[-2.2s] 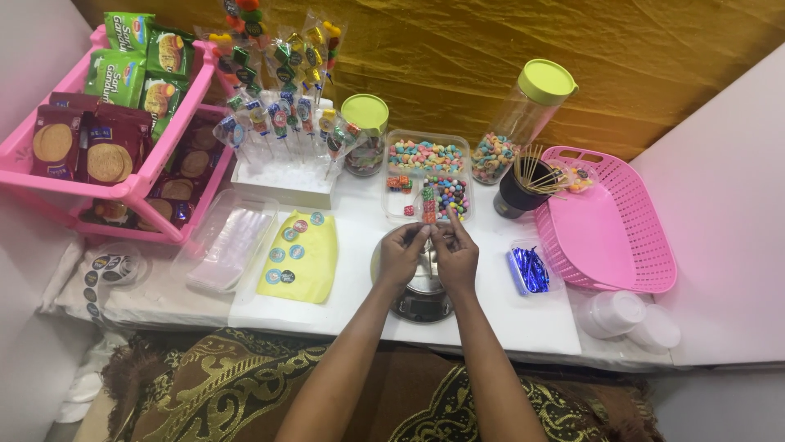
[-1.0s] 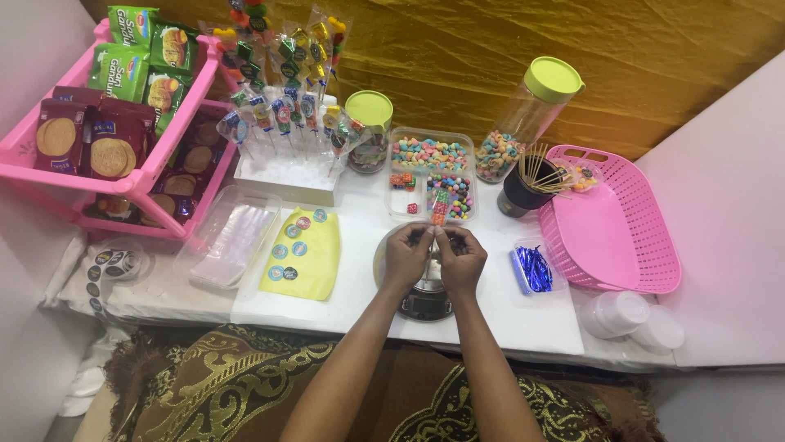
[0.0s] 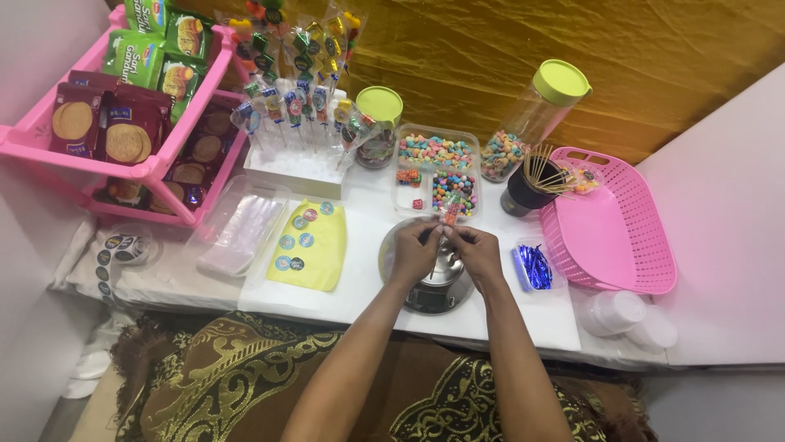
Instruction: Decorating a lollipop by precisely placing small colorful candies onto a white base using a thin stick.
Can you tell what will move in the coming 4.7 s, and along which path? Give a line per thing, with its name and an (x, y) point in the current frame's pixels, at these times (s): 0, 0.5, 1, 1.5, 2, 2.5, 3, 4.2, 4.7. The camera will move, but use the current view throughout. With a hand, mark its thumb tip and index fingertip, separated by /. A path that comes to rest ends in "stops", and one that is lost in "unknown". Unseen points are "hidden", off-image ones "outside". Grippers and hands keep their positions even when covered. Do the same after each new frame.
wrapped candy skewer: (450, 219) (446, 223) (434, 244) stops
round blue sticker: (305, 239) (305, 239) (305, 239) (305, 239) (305, 239) (305, 239) (305, 239) (337, 239) (431, 231)
left hand: (442, 228)/(444, 227) (437, 253)/(436, 246) (428, 290)/(434, 258) (436, 277)/(431, 269) (430, 269)/(425, 268) (436, 274)/(420, 274) (338, 259)/(339, 249) (329, 247)/(331, 242) (426, 231)/(432, 221)
right hand: (443, 229)/(446, 230) (444, 235)/(448, 235) (439, 256)/(448, 246) (441, 283)/(441, 260) (447, 270)/(446, 261) (445, 283)/(451, 260) (495, 267)/(495, 255) (483, 268)/(480, 267) (483, 269)/(480, 270)

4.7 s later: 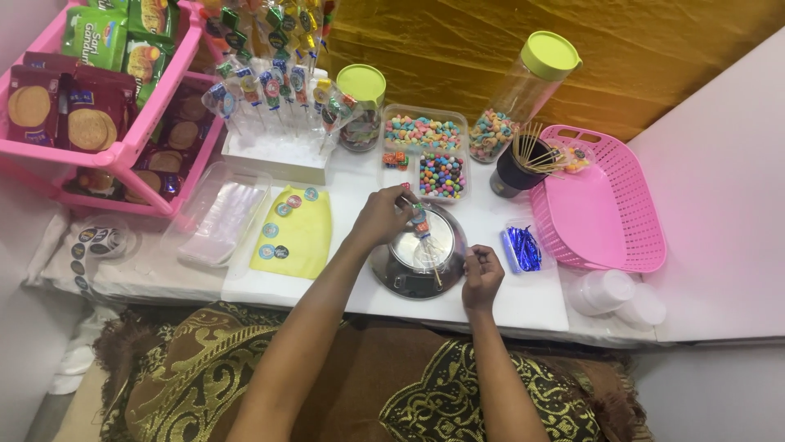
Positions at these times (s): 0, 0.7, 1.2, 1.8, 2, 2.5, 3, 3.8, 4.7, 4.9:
round blue sticker: (416, 214) (420, 219) hidden hidden hidden hidden hidden (424, 218) (434, 227) (433, 217)
left hand: (410, 214)/(417, 204) (415, 217)/(418, 211) (432, 241)/(429, 220) (430, 243)/(427, 221) (432, 245)/(427, 223) (431, 248)/(427, 223) (430, 245)/(427, 223) (419, 234)/(405, 215) (437, 230)/(423, 206) (438, 222)/(426, 211)
right hand: (469, 251)/(466, 252) (469, 250)/(465, 254) (469, 249)/(463, 254) (433, 220)/(434, 215) (424, 219)/(434, 222) (431, 218)/(440, 224) (430, 219)/(440, 224) (444, 224)/(449, 208) (441, 227)/(445, 214) (436, 225)/(441, 213)

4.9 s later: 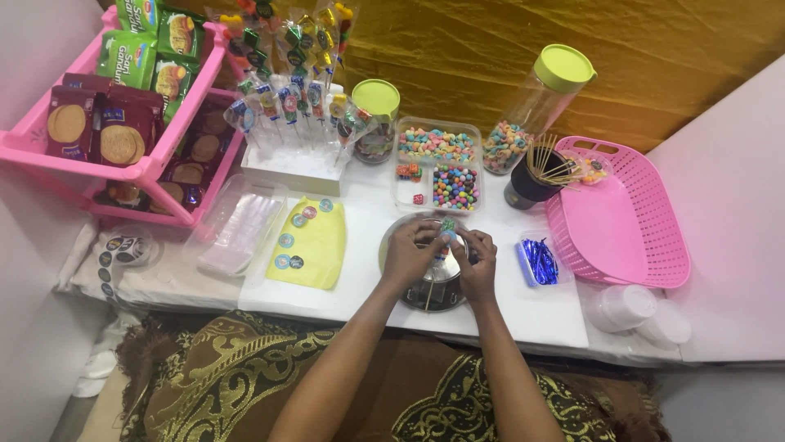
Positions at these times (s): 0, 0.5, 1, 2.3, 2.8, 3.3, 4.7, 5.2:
wrapped candy skewer: (445, 237) (428, 220) (390, 149) (303, 116) stops
round blue sticker: (446, 235) (428, 219) (391, 147) hidden hidden hidden hidden hidden
left hand: (451, 240)/(439, 229) (423, 219)/(417, 204) (386, 236)/(382, 235) (386, 261)/(383, 261) stops
right hand: (450, 242)/(455, 230) (433, 224)/(437, 209) (391, 152)/(400, 132) (306, 119)/(311, 101) (306, 115)/(308, 94) (304, 117)/(306, 97) (306, 107)/(311, 99) (305, 108)/(310, 100)

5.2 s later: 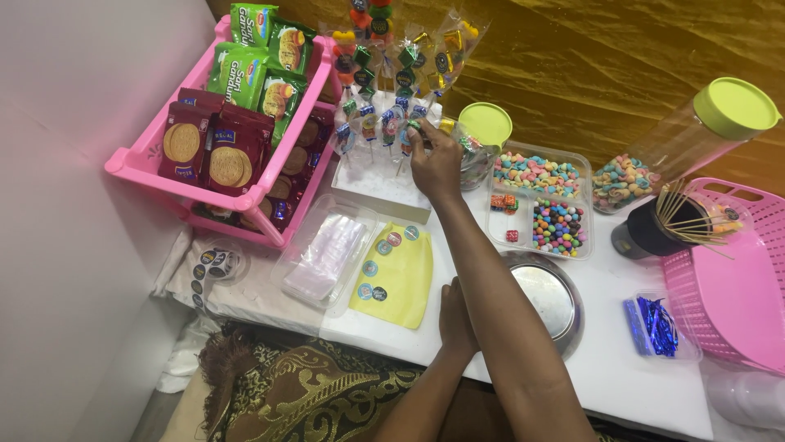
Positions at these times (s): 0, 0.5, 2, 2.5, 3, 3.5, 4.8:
small clear plastic cup with hinged lid: (763, 398) (763, 398) (763, 398) (763, 398) (763, 398) (763, 398) outside
left hand: (483, 306)/(480, 304) (483, 305)/(481, 301) (494, 296)/(485, 296) (493, 306)/(484, 301) (498, 295)/(482, 300) (506, 297)/(485, 306) (507, 306)/(491, 315)
right hand: (412, 130)/(417, 120) (401, 132)/(429, 105) (407, 133)/(415, 99) (428, 219)/(433, 220) (607, 346)/(611, 336) (603, 347)/(602, 348) outside

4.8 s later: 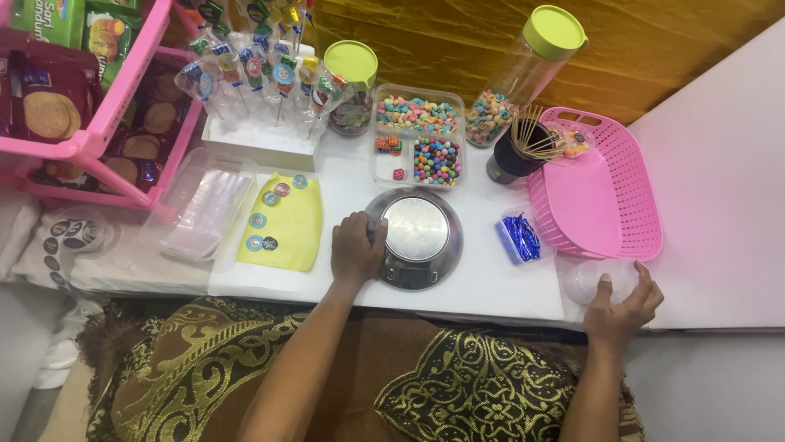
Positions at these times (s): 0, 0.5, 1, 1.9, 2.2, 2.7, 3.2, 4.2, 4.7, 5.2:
small clear plastic cup with hinged lid: (616, 280) (647, 281) (437, 203) (408, 226) (411, 226) (407, 226) (414, 227) stops
pair of thin wooden sticks: hidden hidden hidden hidden hidden hidden hidden (570, 143) (510, 207) (490, 251)
left hand: (383, 222)/(371, 233) (383, 221)/(371, 232) (410, 250)/(394, 217) (416, 252)/(393, 222) (414, 248)/(396, 222) (415, 250)/(392, 224) (418, 255)/(395, 228) (417, 249)/(395, 227) (414, 248)/(393, 227) (422, 249)/(399, 225)
right hand: (605, 282)/(634, 261) (627, 280)/(676, 274) (453, 217)/(443, 185) (425, 229)/(417, 212) (433, 227)/(430, 202) (428, 228)/(428, 205) (531, 184)/(541, 185) (590, 129)/(597, 132) (495, 196)/(498, 189) (478, 219)/(483, 211)

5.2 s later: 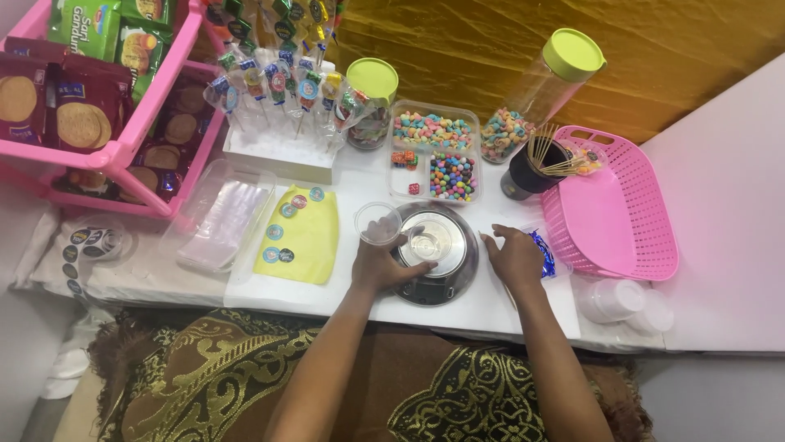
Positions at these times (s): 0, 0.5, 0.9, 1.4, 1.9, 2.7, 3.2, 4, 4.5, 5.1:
pair of thin wooden sticks: (502, 273) (494, 261) (492, 264) (498, 260) (522, 251) (529, 260) (524, 265) (526, 261) stops
right hand: (489, 240)/(494, 232) (510, 287)/(511, 282) (507, 294)/(511, 289) (512, 289)/(510, 291) (509, 263)/(514, 259) (536, 257)/(533, 248) (534, 257)/(539, 254) stops

